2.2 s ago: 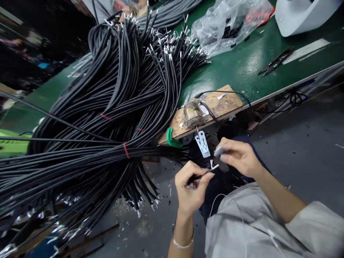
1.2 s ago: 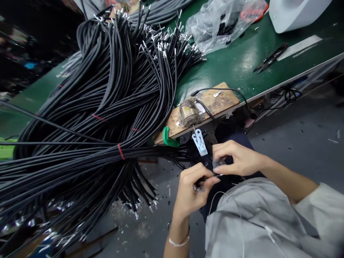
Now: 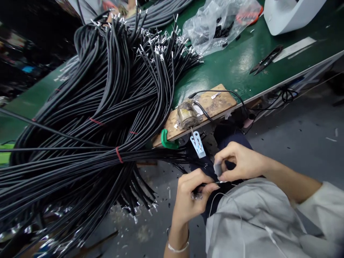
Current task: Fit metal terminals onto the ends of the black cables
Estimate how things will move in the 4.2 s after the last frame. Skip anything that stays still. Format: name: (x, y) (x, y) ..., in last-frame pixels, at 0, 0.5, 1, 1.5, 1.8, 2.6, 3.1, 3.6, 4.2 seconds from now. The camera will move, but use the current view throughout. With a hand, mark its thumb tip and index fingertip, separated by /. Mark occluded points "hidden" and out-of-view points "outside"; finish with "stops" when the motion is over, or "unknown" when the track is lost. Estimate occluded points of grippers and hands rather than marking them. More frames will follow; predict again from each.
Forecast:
black cable ends with stripped tips: (207, 183) (206, 176) (201, 174) (201, 171) (201, 175) (195, 168) (190, 179) (199, 173) (202, 171)
left hand: (215, 183)/(213, 189) (205, 173)/(206, 190) (198, 169)/(200, 189) (198, 168)/(202, 184) (209, 173)/(207, 180) (203, 164)/(200, 174) (200, 176)/(205, 174) (204, 173)/(204, 175) (201, 169)/(206, 180)
right hand: (218, 179)/(218, 177) (216, 178)/(211, 171) (212, 171)/(206, 169) (208, 172)/(204, 163) (209, 167)/(211, 173) (206, 131)/(197, 147) (222, 154)/(224, 158) (203, 170)/(206, 172) (206, 163)/(206, 171)

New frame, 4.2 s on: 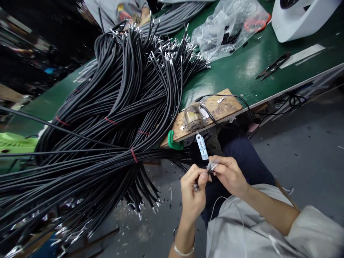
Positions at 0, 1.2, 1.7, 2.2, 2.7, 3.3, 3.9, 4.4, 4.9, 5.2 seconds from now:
black cable ends with stripped tips: (206, 173) (205, 172) (194, 180) (197, 168) (206, 172) (205, 173) (210, 174) (207, 171) (200, 176) (198, 169)
left hand: (205, 171)/(209, 182) (208, 171)/(208, 180) (204, 176)/(201, 182) (206, 165)/(204, 171) (209, 175)/(219, 171) (208, 172)/(209, 178) (209, 173)/(212, 185) (208, 171)/(210, 180) (208, 174)/(207, 176) (205, 166)/(205, 170)
right hand: (210, 165)/(210, 173) (209, 166)/(210, 167) (201, 140)/(206, 149) (204, 135)/(193, 148) (214, 166)/(213, 164) (208, 164)/(209, 172) (210, 159)/(208, 157) (209, 167)/(212, 165) (207, 142)/(205, 151) (204, 138)/(196, 149)

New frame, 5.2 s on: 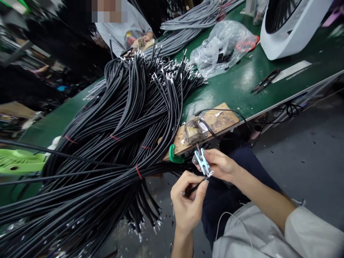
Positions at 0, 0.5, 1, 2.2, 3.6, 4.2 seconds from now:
black cable ends with stripped tips: (199, 184) (202, 190) (205, 186) (209, 184) (201, 191) hidden
red-tied black cable bundle: (138, 172) (138, 172) (138, 172) (138, 172) (138, 172) (146, 166)
left hand: (205, 181)/(206, 185) (208, 186)/(212, 186) (214, 184)/(213, 185) (214, 185)/(215, 193) (214, 188)/(213, 193) (176, 170)/(169, 168)
right hand: (204, 153)/(196, 163) (219, 156)/(214, 161) (208, 176)/(215, 188) (213, 181)/(215, 182) (212, 156)/(204, 161) (207, 166)/(203, 158)

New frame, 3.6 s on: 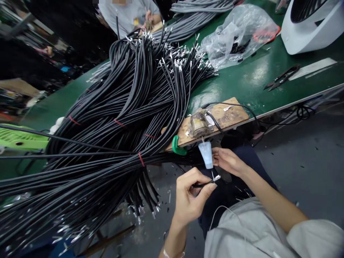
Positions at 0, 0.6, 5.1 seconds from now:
red-tied black cable bundle: (141, 159) (148, 155) outside
left hand: (217, 183)/(215, 188) (178, 161)/(171, 159) unknown
right hand: (216, 152)/(207, 156) (208, 161)/(204, 153) outside

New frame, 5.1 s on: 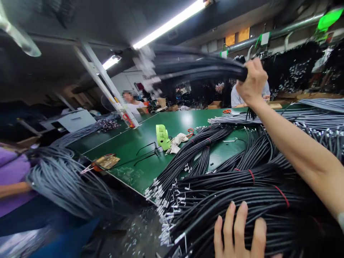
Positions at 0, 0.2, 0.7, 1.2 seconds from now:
red-tied black cable bundle: (239, 72) (259, 24) (307, 169) hidden
right hand: (241, 78)/(245, 71) (265, 30)/(268, 20) (340, 168)/(330, 148) unknown

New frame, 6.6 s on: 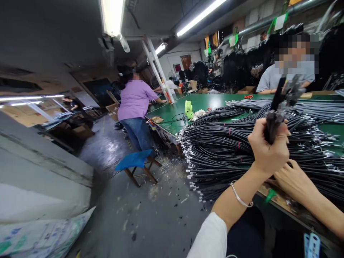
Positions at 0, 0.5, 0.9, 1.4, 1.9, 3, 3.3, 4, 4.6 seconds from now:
red-tied black cable bundle: (269, 158) (263, 189) (252, 189) (243, 180) (289, 142) (239, 166) (231, 177) (233, 182) (227, 170)
left hand: (284, 125)/(283, 128) (173, 210)/(198, 188) outside outside unknown

